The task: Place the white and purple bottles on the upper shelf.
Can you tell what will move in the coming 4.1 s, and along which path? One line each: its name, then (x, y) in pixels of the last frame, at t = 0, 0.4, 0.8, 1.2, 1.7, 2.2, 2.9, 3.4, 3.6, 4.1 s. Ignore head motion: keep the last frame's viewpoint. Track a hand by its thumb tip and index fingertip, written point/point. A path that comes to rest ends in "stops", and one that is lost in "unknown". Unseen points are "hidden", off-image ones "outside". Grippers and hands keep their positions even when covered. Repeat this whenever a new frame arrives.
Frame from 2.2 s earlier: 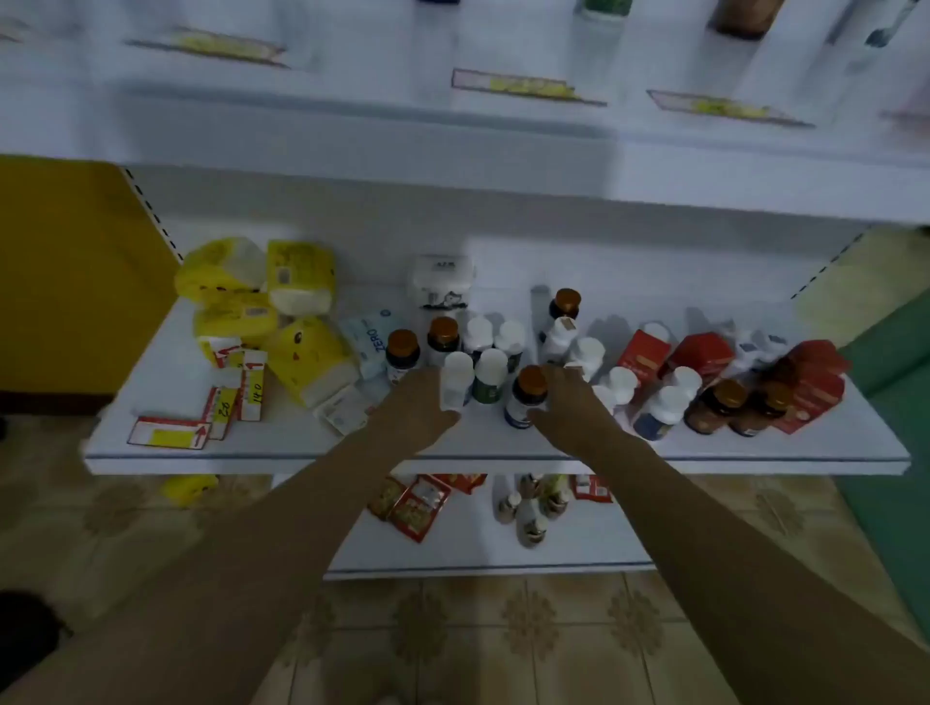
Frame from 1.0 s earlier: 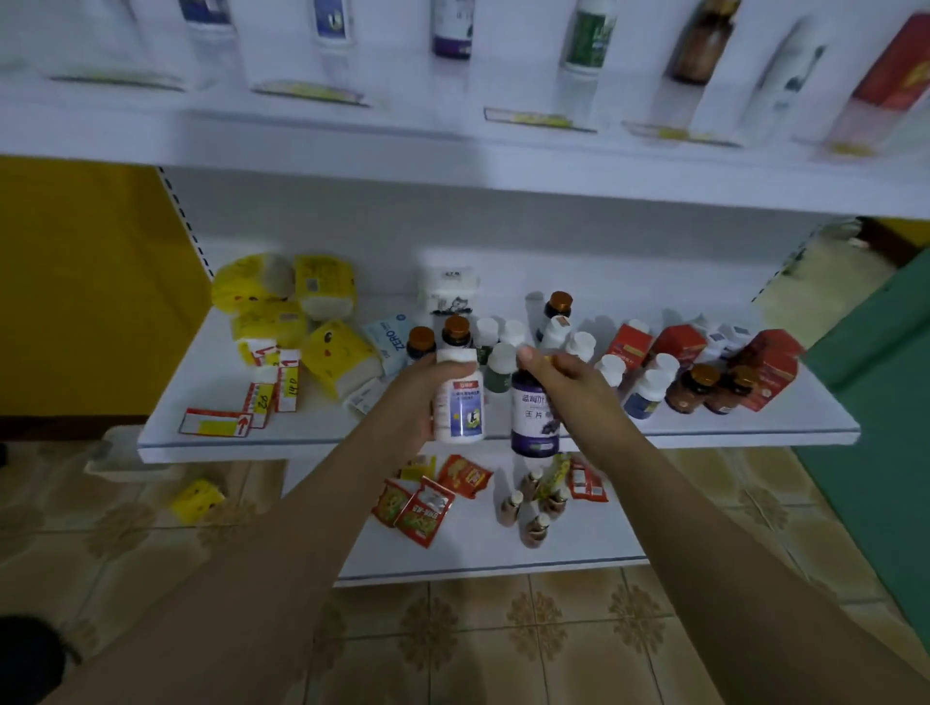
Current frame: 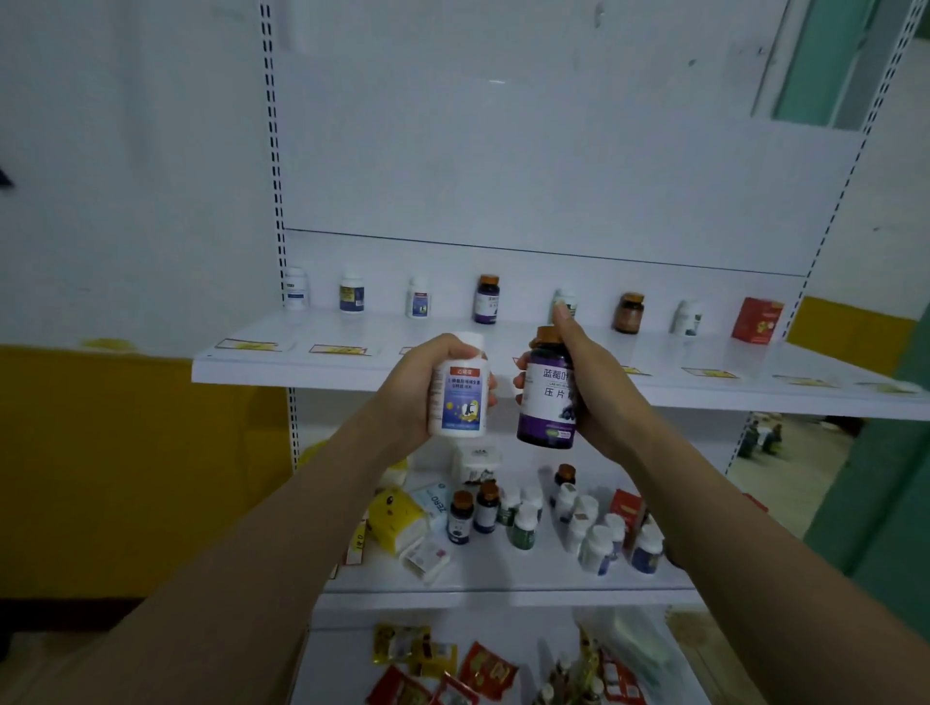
white bottle with blue label: (459, 388) (460, 351) (471, 311) (465, 311) (453, 306) (449, 301) stops
purple bottle with orange cap: (549, 390) (543, 358) (536, 317) (517, 308) (516, 309) (509, 303) stops
left hand: (474, 353)/(488, 366) (488, 339)/(483, 329) (492, 299)/(484, 292) (481, 303)/(466, 291) (459, 300)/(446, 281) (446, 296)/(437, 278) (445, 295)/(437, 284) (451, 299)/(438, 268) (457, 295)/(444, 284) (486, 329)/(462, 320)
right hand: (551, 304)/(524, 338) (529, 307)/(526, 318) (519, 287)/(520, 285) (510, 289)/(512, 282) (507, 316)/(512, 294) (502, 309)/(515, 293) (501, 307)/(518, 294) (504, 313)/(516, 312) (507, 314)/(515, 318) (534, 333)/(547, 327)

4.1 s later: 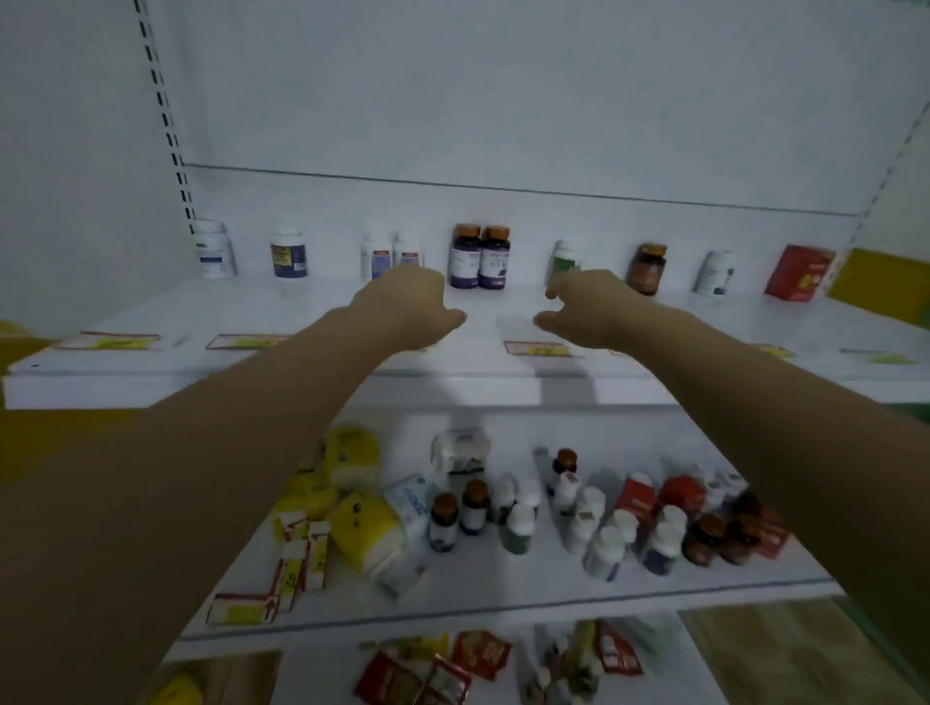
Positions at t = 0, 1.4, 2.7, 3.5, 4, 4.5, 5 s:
white bottle with blue label: (604, 554) (617, 544) (674, 592) (629, 502) (346, 329) (373, 263) (378, 261)
white bottle with blue label: (622, 529) (623, 531) (785, 581) (817, 503) (488, 322) (414, 272) (409, 262)
left hand: (465, 308)/(431, 293) (626, 551)/(603, 538) (729, 478)/(684, 487) (761, 471)/(690, 386) (399, 308)/(354, 249) (400, 262)/(379, 236) (406, 261)/(388, 251)
right hand: (535, 311)/(553, 300) (630, 544)/(615, 503) (802, 481)/(693, 490) (813, 360)/(702, 387) (447, 259)/(444, 263) (390, 260)/(411, 253) (390, 255)/(414, 252)

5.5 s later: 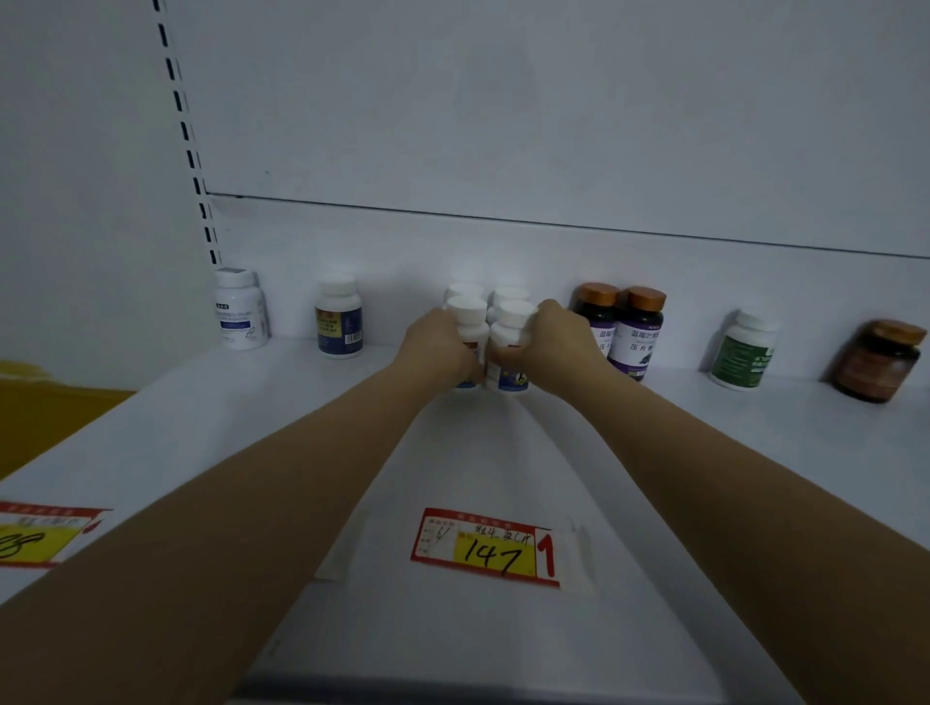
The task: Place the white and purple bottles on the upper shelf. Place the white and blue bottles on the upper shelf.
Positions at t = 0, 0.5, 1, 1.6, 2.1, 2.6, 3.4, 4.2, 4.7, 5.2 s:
left hand: (487, 378)/(465, 346) (450, 449)/(440, 409) outside outside outside outside outside unknown
right hand: (492, 345)/(528, 324) (542, 444)/(562, 399) unknown

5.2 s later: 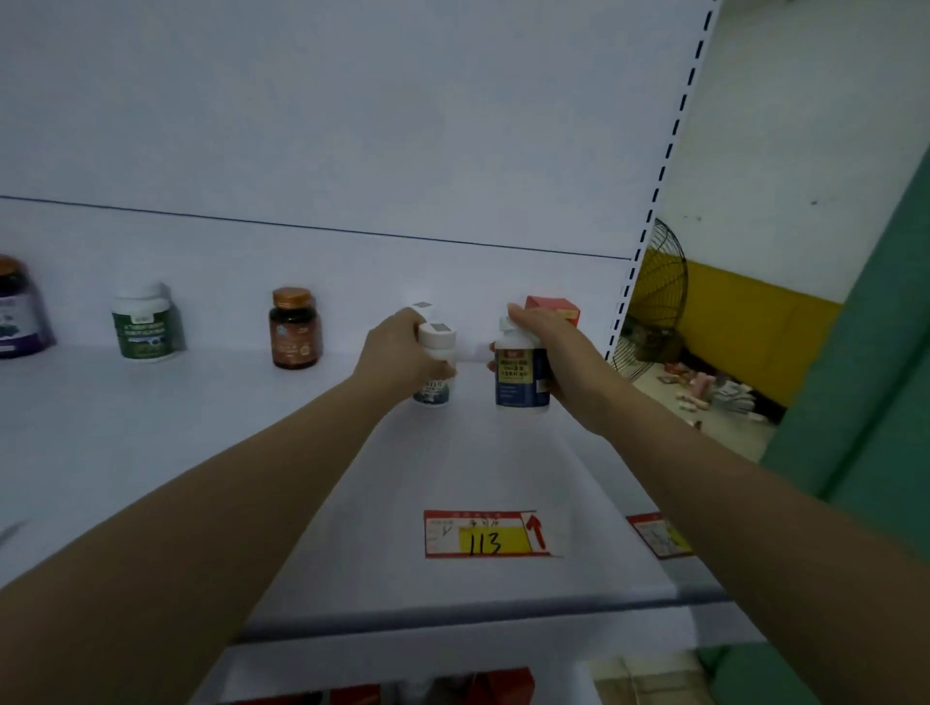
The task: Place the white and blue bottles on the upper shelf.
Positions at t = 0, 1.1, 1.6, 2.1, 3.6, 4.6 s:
white bottle with dark green plant label: (434, 365) (467, 334) (424, 345) stops
white bottle with navy and gold label: (522, 363) (544, 357) (472, 347) outside outside outside
left hand: (456, 367)/(438, 329) (456, 339)/(448, 304) (360, 373)/(333, 368) outside outside outside
right hand: (504, 311)/(502, 327) (528, 310)/(522, 321) (445, 287)/(434, 306) outside outside outside

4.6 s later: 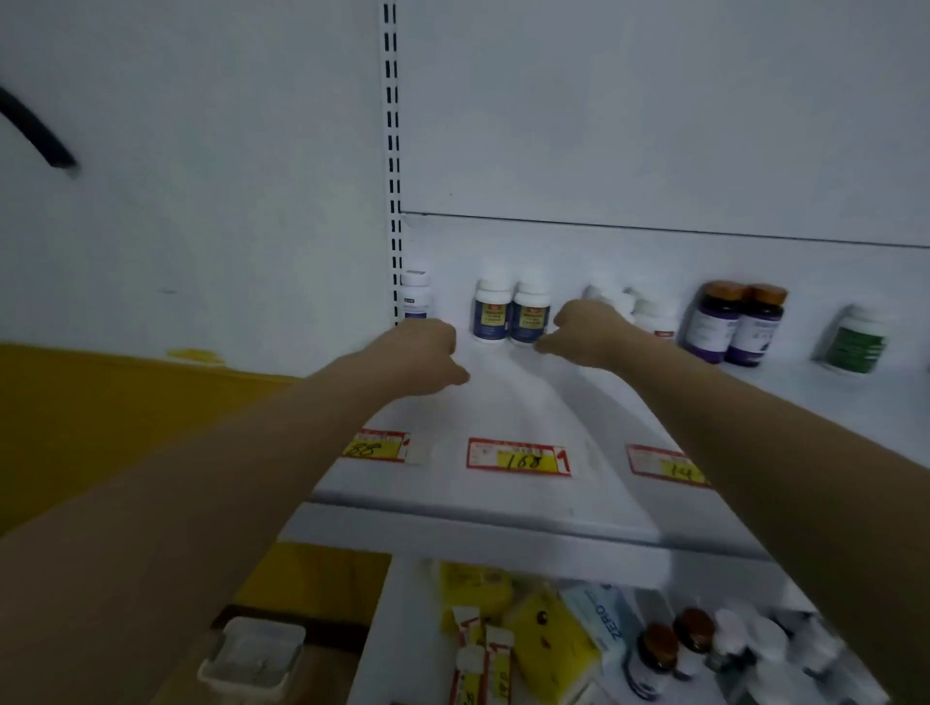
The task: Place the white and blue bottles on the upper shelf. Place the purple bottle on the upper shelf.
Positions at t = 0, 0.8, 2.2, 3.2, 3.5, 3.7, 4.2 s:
purple bottle with orange cap: (651, 661) (651, 661) (686, 689) hidden hidden hidden hidden
purple bottle with orange cap: (690, 642) (690, 642) (716, 676) hidden hidden hidden hidden
left hand: (471, 370)/(452, 348) outside (694, 690)/(683, 662) unknown
right hand: (537, 341)/(558, 355) outside (724, 665)/(708, 638) unknown

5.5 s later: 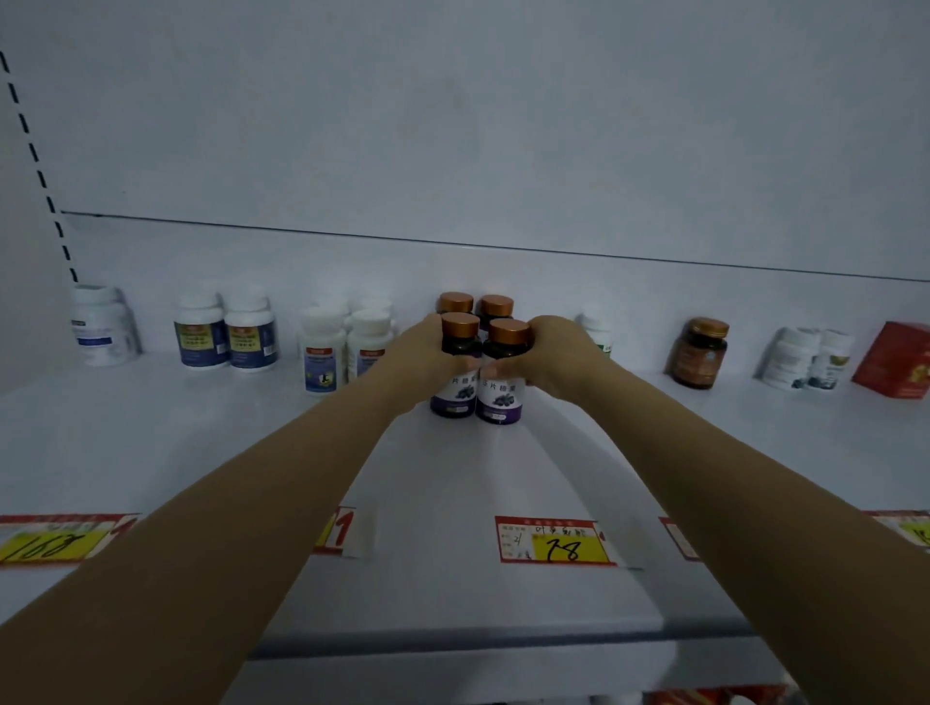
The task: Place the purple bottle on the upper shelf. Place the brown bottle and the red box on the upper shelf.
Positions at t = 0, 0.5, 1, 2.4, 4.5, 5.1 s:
purple bottle with orange cap: (503, 372) (499, 355) (498, 353) (503, 359) stops
red box with yellow chick: (684, 701) (684, 701) (684, 701) (684, 701) outside outside
left hand: (487, 360)/(491, 342) (477, 349)/(467, 327) (474, 351)/(460, 325) outside outside outside
right hand: (477, 371)/(496, 357) (484, 353)/(500, 347) (487, 356)/(495, 347) outside outside outside

